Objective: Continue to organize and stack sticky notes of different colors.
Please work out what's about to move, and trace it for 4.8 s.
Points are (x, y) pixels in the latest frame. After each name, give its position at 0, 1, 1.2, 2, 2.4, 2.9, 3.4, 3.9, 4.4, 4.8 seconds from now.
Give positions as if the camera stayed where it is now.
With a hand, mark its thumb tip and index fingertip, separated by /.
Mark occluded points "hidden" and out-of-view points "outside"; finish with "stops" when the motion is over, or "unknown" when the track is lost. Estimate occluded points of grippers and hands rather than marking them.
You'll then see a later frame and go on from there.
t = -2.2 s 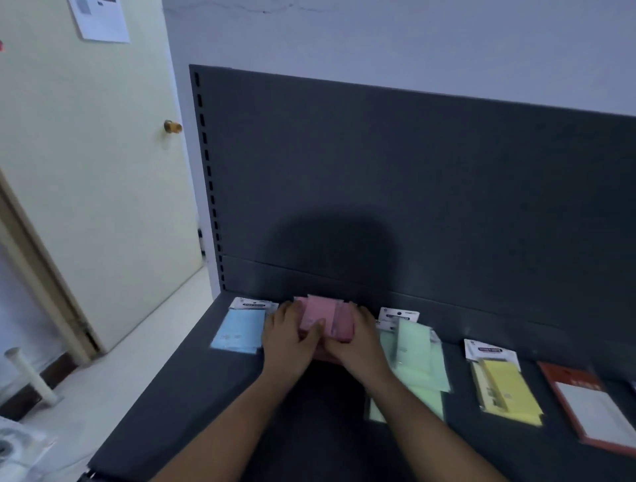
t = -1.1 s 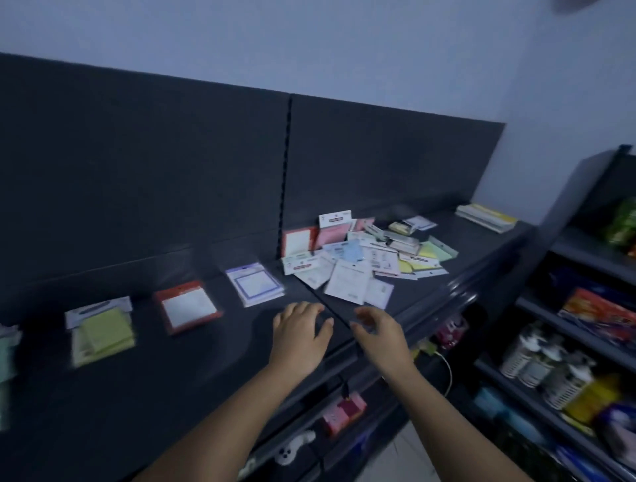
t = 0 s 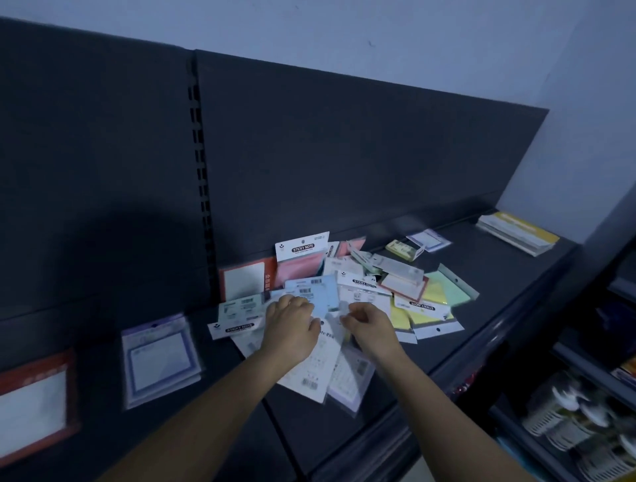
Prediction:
blue sticky note packs: (312, 294) (318, 278) (317, 252) (295, 284) (205, 339) outside hidden hidden hidden hidden
left hand: (316, 311)/(313, 301) (300, 276)/(309, 272) (275, 255)/(297, 274) (286, 284)/(264, 265) (139, 362)/(140, 347) unknown
right hand: (341, 316)/(345, 309) (329, 260)/(329, 254) (338, 241)/(342, 230) (313, 281)/(309, 278) (244, 312)/(237, 313) outside unknown

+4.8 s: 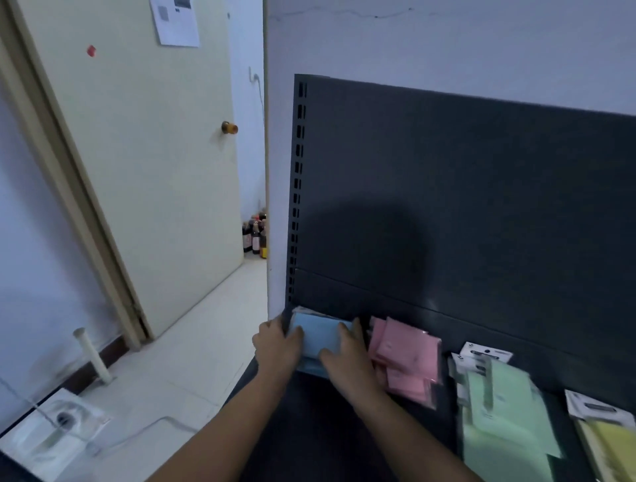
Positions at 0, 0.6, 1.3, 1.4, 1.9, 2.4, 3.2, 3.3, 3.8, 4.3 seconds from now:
blue sticky note packs: (321, 335) (302, 324) stops
left hand: (294, 328)/(289, 323) (383, 343)/(389, 325) outside outside outside outside outside outside outside outside
right hand: (322, 344)/(339, 313) (419, 359)/(412, 339) outside unknown

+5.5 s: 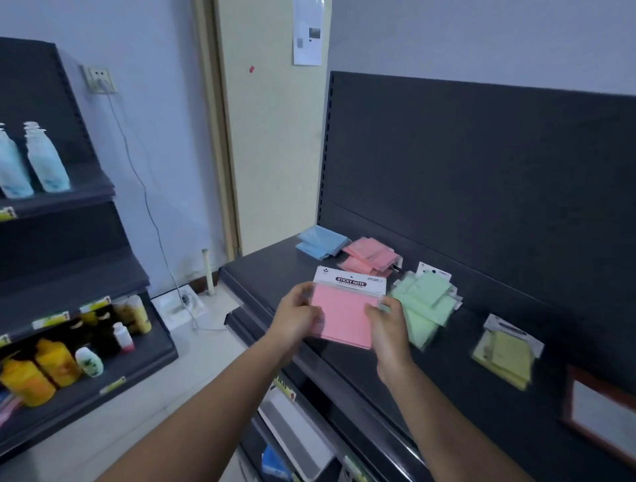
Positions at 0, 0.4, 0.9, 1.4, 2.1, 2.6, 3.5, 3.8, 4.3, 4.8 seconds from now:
pink sticky note pack: (345, 312) (358, 260) (377, 248) (356, 237) hidden hidden hidden hidden hidden hidden
pink sticky note pack: (347, 308) (360, 258) (378, 247) (358, 235) hidden hidden hidden hidden hidden hidden
left hand: (317, 311)/(320, 284) (336, 245)/(334, 234) (359, 232)/(360, 219) (375, 239)/(382, 230) outside outside unknown
right hand: (368, 305)/(371, 297) (382, 258)/(384, 244) (385, 244)/(391, 236) (395, 244)/(397, 235) outside unknown

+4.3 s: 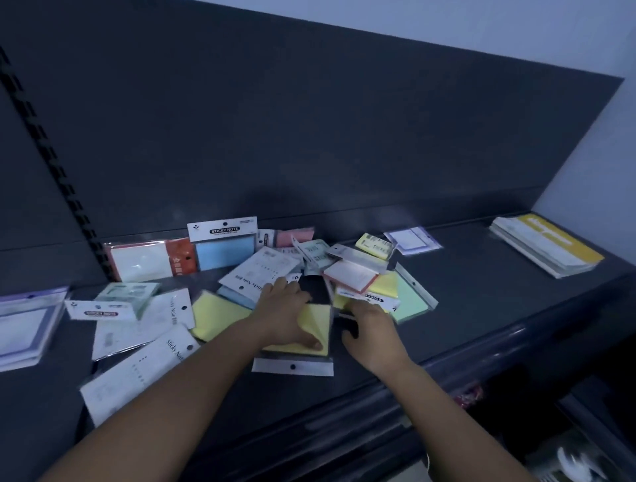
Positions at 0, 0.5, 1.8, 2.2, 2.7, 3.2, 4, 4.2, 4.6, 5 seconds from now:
yellow sticky note pack: (303, 333) (287, 295) (241, 291) (242, 305) (220, 317) (75, 375) outside outside outside outside
yellow sticky note pack: (345, 303) (345, 303) (319, 311) (319, 321) (296, 308) (193, 307) outside outside outside outside
left hand: (323, 343)/(312, 296) (283, 274)/(276, 275) (219, 298)/(215, 286) (222, 315)/(216, 300) (198, 332)/(191, 316) outside/(14, 400) outside outside outside outside
right hand: (347, 328)/(345, 312) (334, 321)/(322, 306) (315, 330)/(294, 306) (322, 321)/(289, 296) (300, 287)/(286, 287) (205, 276)/(201, 273) outside outside outside outside

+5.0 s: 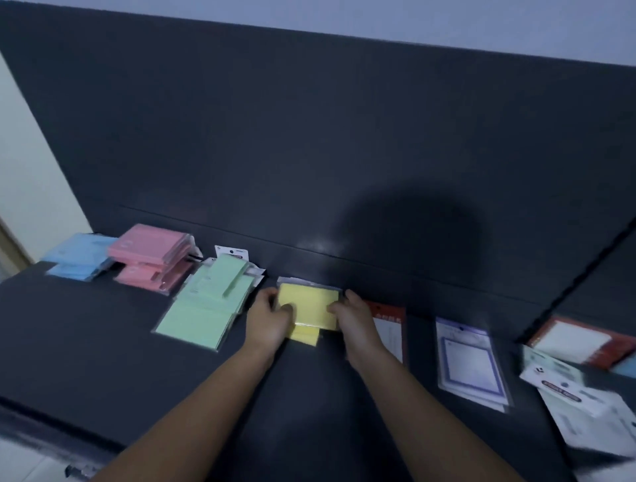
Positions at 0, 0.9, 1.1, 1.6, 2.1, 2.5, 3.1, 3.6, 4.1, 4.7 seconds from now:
left hand: (290, 305)/(284, 291) (482, 443)/(501, 420) outside outside outside outside outside outside outside outside
right hand: (330, 309)/(328, 296) outside/(546, 468) outside outside outside outside outside outside outside outside

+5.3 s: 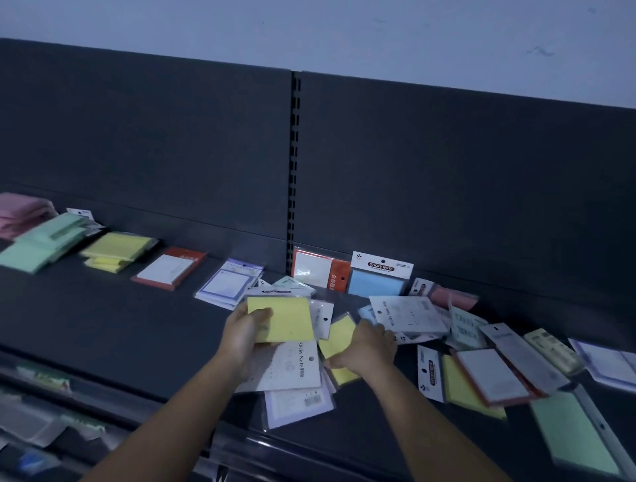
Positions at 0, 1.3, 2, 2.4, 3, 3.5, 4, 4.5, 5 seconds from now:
yellow sticky note pack: (280, 316) (38, 322) (118, 251) (130, 259) (127, 247) stops
yellow sticky note pack: (340, 349) (58, 325) (124, 257) (134, 264) (126, 250) stops
red-bordered note pack with white back: (283, 366) (283, 366) (283, 366) (283, 366) (283, 366) (292, 361) (270, 334) (253, 279) (234, 254)
red-bordered note pack with white back: (318, 318) (318, 318) (318, 318) (318, 318) (318, 318) (318, 318) (318, 318) (292, 313) (290, 289)
left hand: (269, 310)/(269, 300) outside (72, 251)/(65, 237) (82, 242)/(84, 234) (162, 277)/(170, 276) (269, 377)/(276, 337) (268, 336)/(263, 336) (232, 283)/(240, 275) (221, 255)/(226, 246)
right hand: (325, 361)/(360, 327) (45, 312)/(38, 315) (113, 250)/(116, 241) (125, 248)/(131, 236) (191, 286)/(201, 273) (287, 393)/(298, 380) (314, 369)/(323, 341) (278, 321)/(298, 308) (293, 274)/(291, 272)

